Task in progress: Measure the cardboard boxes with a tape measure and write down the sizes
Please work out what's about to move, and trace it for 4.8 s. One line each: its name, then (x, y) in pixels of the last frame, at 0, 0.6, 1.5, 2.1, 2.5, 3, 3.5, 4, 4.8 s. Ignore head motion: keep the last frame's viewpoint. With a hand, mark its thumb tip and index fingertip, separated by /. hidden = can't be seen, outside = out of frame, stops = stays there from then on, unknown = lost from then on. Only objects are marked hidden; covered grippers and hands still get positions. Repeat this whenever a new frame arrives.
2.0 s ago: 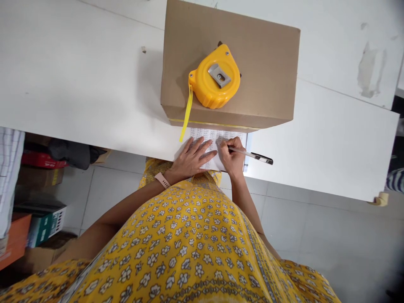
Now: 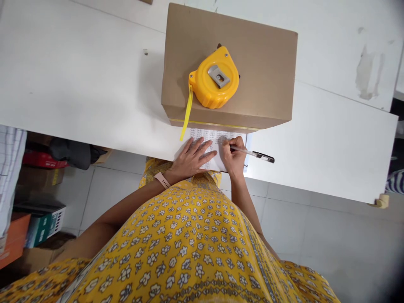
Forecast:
yellow tape measure: (216, 79) (216, 79) (216, 79) (216, 79) (216, 79) (216, 79) (216, 79) (214, 80) (223, 101)
black and clear pen: (251, 152) (256, 151) (256, 148) (254, 148) (254, 148) (254, 149) (263, 172) (277, 180) (277, 180)
left hand: (209, 171)/(215, 152) (210, 171)/(215, 152) (210, 171)/(216, 152) (210, 172)/(216, 152) (210, 171)/(216, 152) (210, 171)/(216, 152) (211, 172)/(216, 156) (223, 107)/(214, 55) (237, 108)/(232, 88)
right hand: (225, 141)/(229, 148) (228, 141)/(231, 148) (226, 140)/(231, 146) (226, 140)/(230, 146) (225, 140)/(230, 146) (227, 140)/(230, 146) (261, 145)/(257, 139) (270, 150)/(276, 133) (308, 91)/(272, 100)

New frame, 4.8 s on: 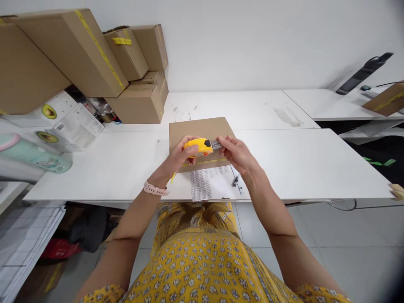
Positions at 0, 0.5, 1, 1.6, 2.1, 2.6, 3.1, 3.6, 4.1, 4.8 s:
yellow tape measure: (198, 147) (150, 136) (155, 136) (155, 141) (154, 145) (203, 191) (221, 169) (225, 170) (166, 179) (159, 139)
cardboard box with yellow tape: (202, 141) (202, 141) (202, 141) (202, 141) (202, 141) (202, 141) (202, 141) (202, 141) (202, 141) (195, 130)
left hand: (198, 146)/(199, 141) (148, 132)/(152, 133) (156, 130)/(161, 134) (154, 134)/(158, 138) (153, 139)/(157, 143) (205, 200)/(206, 182) (226, 161)/(221, 163) (231, 162)/(224, 162) (179, 181)/(165, 169) (170, 139)/(161, 134)
right hand: (221, 135)/(219, 141) (234, 124)/(239, 132) (226, 127)/(232, 135) (226, 129)/(234, 137) (225, 129)/(233, 137) (212, 116)/(213, 124) (197, 116)/(200, 120) (196, 117)/(201, 123) (239, 122)/(234, 128) (213, 106)/(215, 110)

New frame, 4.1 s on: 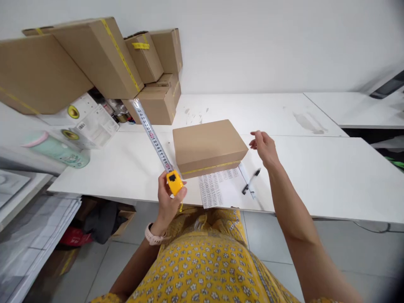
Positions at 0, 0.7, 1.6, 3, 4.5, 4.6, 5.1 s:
yellow tape measure: (175, 183) (170, 141) (207, 179) (211, 181) (215, 205) (211, 200) (196, 175)
cardboard box with yellow tape: (209, 148) (207, 133) (206, 130) (206, 133) stops
left hand: (188, 186)/(175, 172) (182, 144)/(173, 137) (215, 186)/(209, 172) (218, 192)/(211, 173) (219, 221)/(213, 188) (216, 213)/(211, 184) (199, 182)/(200, 168)
right hand: (254, 127)/(247, 133) (227, 110)/(228, 114) (223, 115)/(214, 108) (226, 116)/(213, 110) (225, 190)/(228, 199) (236, 185)/(238, 196) (250, 179)/(250, 172)

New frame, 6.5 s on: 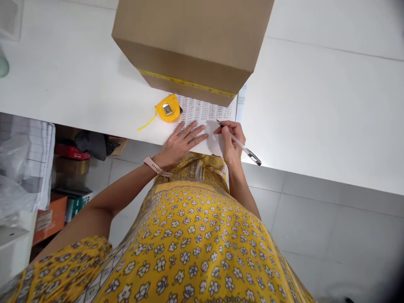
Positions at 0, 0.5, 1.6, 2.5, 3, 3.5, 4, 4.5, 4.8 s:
black and clear pen: (239, 143) (239, 145) (235, 119) (235, 119) (245, 118) (249, 143) (225, 139) (216, 136) (214, 135)
left hand: (191, 144)/(208, 134) (191, 145)/(206, 134) (205, 146)/(214, 139) (204, 145)/(213, 137) (206, 148)/(214, 138) (201, 148)/(209, 141) (193, 151)/(203, 145) (191, 151)/(198, 146) (190, 151)/(198, 147)
right hand: (224, 126)/(220, 125) (216, 126)/(217, 129) (212, 113)/(217, 117) (211, 115)/(216, 121) (221, 114)/(224, 122) (233, 128)/(234, 137) (204, 125)/(206, 132) (199, 124)/(201, 132) (198, 124)/(200, 132)

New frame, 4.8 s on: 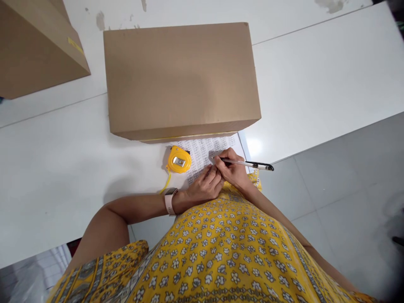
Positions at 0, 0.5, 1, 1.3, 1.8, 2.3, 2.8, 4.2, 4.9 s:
black and clear pen: (245, 163) (245, 163) (245, 163) (245, 163) (245, 163) (245, 163) (245, 163) (247, 164) (266, 146)
right hand: (215, 157)/(221, 163) (215, 157)/(223, 164) (216, 157)/(223, 163) (216, 157)/(223, 163) (217, 157)/(223, 163) (218, 156)/(224, 163) (217, 157)/(223, 163) (219, 156)/(225, 162) (265, 134)/(258, 124)

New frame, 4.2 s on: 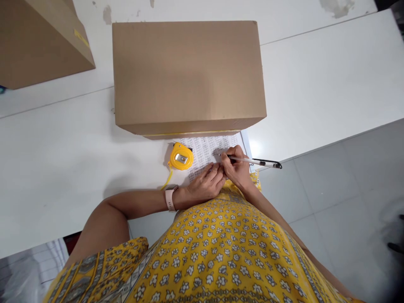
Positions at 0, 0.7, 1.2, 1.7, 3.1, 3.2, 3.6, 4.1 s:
yellow tape measure: (181, 157) (181, 157) (184, 155) (238, 192) (58, 77) (56, 76) (59, 78) (165, 196)
black and clear pen: (252, 161) (272, 145) (285, 156) stops
left hand: (220, 182)/(225, 173) (223, 175)/(224, 170) (192, 161)/(181, 143) (247, 198)/(239, 159) (37, 50)/(83, 57) (38, 52)/(86, 59) (42, 57)/(87, 57) (170, 221)/(189, 152)
right hand: (223, 153)/(229, 160) (269, 133)/(262, 124) (280, 146)/(278, 135) (263, 167)/(249, 182) (242, 53)/(248, 81) (241, 52)/(249, 81) (243, 52)/(252, 78) outside/(269, 26)

